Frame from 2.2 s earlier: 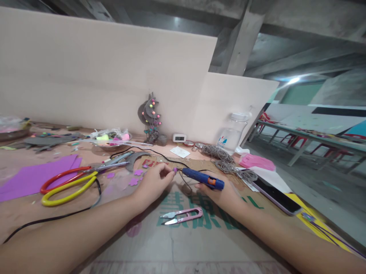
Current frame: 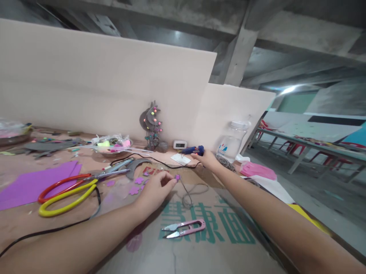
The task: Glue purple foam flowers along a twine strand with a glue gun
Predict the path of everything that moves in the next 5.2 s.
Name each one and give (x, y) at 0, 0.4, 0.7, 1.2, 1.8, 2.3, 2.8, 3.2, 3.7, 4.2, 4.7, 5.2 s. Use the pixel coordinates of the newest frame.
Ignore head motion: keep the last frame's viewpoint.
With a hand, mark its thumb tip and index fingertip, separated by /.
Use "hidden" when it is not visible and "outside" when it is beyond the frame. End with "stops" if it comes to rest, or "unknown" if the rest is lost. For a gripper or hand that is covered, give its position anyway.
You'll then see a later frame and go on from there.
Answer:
left hand: (176, 179)/(174, 184) (177, 180)/(174, 185) (178, 180)/(174, 185) (178, 181)/(174, 186) (179, 181)/(177, 185) (179, 182)/(179, 184) (186, 192)/(180, 170) (183, 186)/(181, 174) (182, 184)/(180, 189) (180, 183)/(179, 189) (179, 183)/(177, 187) (181, 185)/(181, 183)
right hand: (192, 155)/(194, 155) (201, 149)/(206, 142) unknown

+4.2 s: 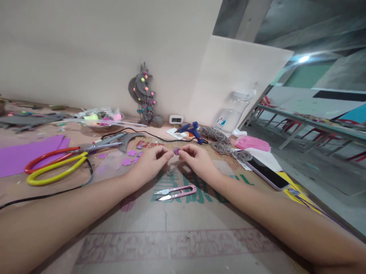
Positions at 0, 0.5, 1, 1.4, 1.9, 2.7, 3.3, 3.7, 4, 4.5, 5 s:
twine strand with purple foam flower: (176, 151) (176, 153) (176, 153) (175, 154) (175, 155) (175, 164) (175, 161) stops
pink thread snips: (176, 193) (176, 193) (176, 193) (176, 193) (176, 193) (193, 153) (189, 163) (187, 162) stops
left hand: (174, 153)/(172, 159) (173, 153)/(171, 158) (175, 155)/(176, 153) (173, 156)/(173, 158) (174, 156)/(173, 159) (174, 165)/(173, 168) (173, 162)/(170, 165) (175, 159)/(172, 163) stops
right hand: (179, 151)/(179, 154) (178, 152)/(179, 155) (178, 154)/(178, 157) (181, 150)/(179, 155) (183, 147)/(181, 152) (191, 158)/(182, 155) (187, 162)/(186, 163) (185, 162)/(183, 162) (185, 162)/(185, 163) stops

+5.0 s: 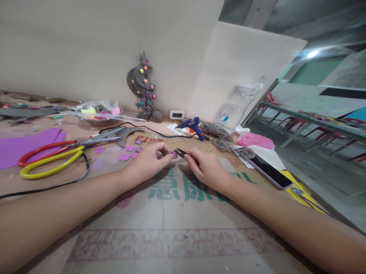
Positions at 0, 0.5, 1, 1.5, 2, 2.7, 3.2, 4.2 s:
pink thread snips: (188, 156) (188, 155) (197, 144) (196, 155) stops
left hand: (174, 155)/(171, 159) (175, 153)/(171, 158) (176, 152)/(171, 157) (177, 157)/(176, 159) (176, 156)/(176, 158) (172, 147)/(175, 148) (176, 153)/(176, 158) (175, 151)/(176, 155)
right hand: (186, 157)/(186, 159) (188, 156)/(186, 158) (192, 146)/(191, 150) (182, 155)/(180, 156) (182, 155)/(183, 157) (181, 155)/(182, 158) (180, 157)/(180, 157) (184, 154)/(184, 157)

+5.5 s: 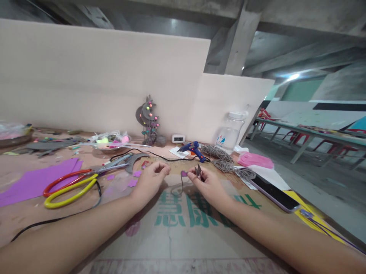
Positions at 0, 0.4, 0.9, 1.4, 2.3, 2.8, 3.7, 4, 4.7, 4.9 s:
left hand: (169, 167)/(168, 172) (171, 167)/(168, 178) (173, 171)/(177, 172) (177, 176)/(176, 182) (174, 171)/(176, 175) (178, 176)/(177, 182) stops
right hand: (189, 173)/(189, 176) (186, 176)/(188, 180) (186, 177)/(186, 180) stops

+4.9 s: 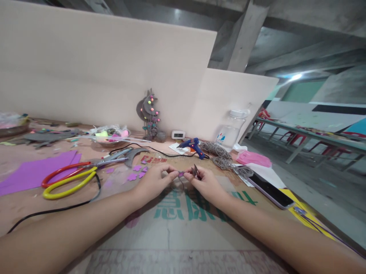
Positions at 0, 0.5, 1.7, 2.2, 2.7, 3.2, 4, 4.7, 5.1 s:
twine strand with purple foam flower: (181, 174) (180, 173) (181, 176) (181, 177) (179, 171) (176, 166) (177, 169) (178, 171) (179, 172)
pink thread snips: (196, 174) (197, 172) (197, 172) (196, 173) (195, 165) (193, 174) (189, 176) stops
left hand: (178, 173)/(179, 177) (176, 171)/(177, 179) (179, 174)/(178, 180) (179, 175)/(178, 181) (179, 170)/(176, 177) (174, 165)/(174, 170) (176, 168)/(174, 174) (177, 171)/(173, 176) (176, 172)/(174, 177)
right hand: (185, 174)/(184, 176) (185, 173)/(185, 176) (185, 173)/(187, 177) (184, 174)/(185, 177) (190, 169)/(190, 163) (190, 178)/(185, 169) (187, 181)/(183, 170) stops

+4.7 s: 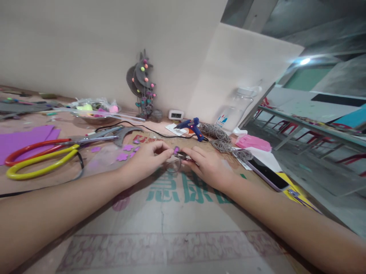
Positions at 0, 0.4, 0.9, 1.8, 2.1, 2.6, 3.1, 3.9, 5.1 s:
twine strand with purple foam flower: (176, 151) (177, 152) (176, 151) (181, 157) (179, 159) (180, 158) (181, 156) (179, 156) (174, 152)
pink thread snips: (188, 158) (187, 159) (186, 158) (188, 158) (188, 158) (188, 158) (188, 158) (188, 158) (194, 151)
left hand: (174, 151)/(170, 157) (174, 152)/(171, 158) (174, 150)/(170, 157) (178, 158)/(175, 163) (176, 155)/(174, 164) (177, 156)/(175, 162) (177, 157)/(178, 160) (175, 154)/(172, 162) (172, 150)/(168, 157)
right hand: (185, 162)/(180, 152) (185, 164)/(180, 153) (185, 162)/(180, 152) (188, 150)/(184, 154) (183, 156)/(182, 161) (185, 154)/(184, 161) (185, 154)/(183, 158) (187, 151)/(184, 159) (193, 151)/(188, 143)

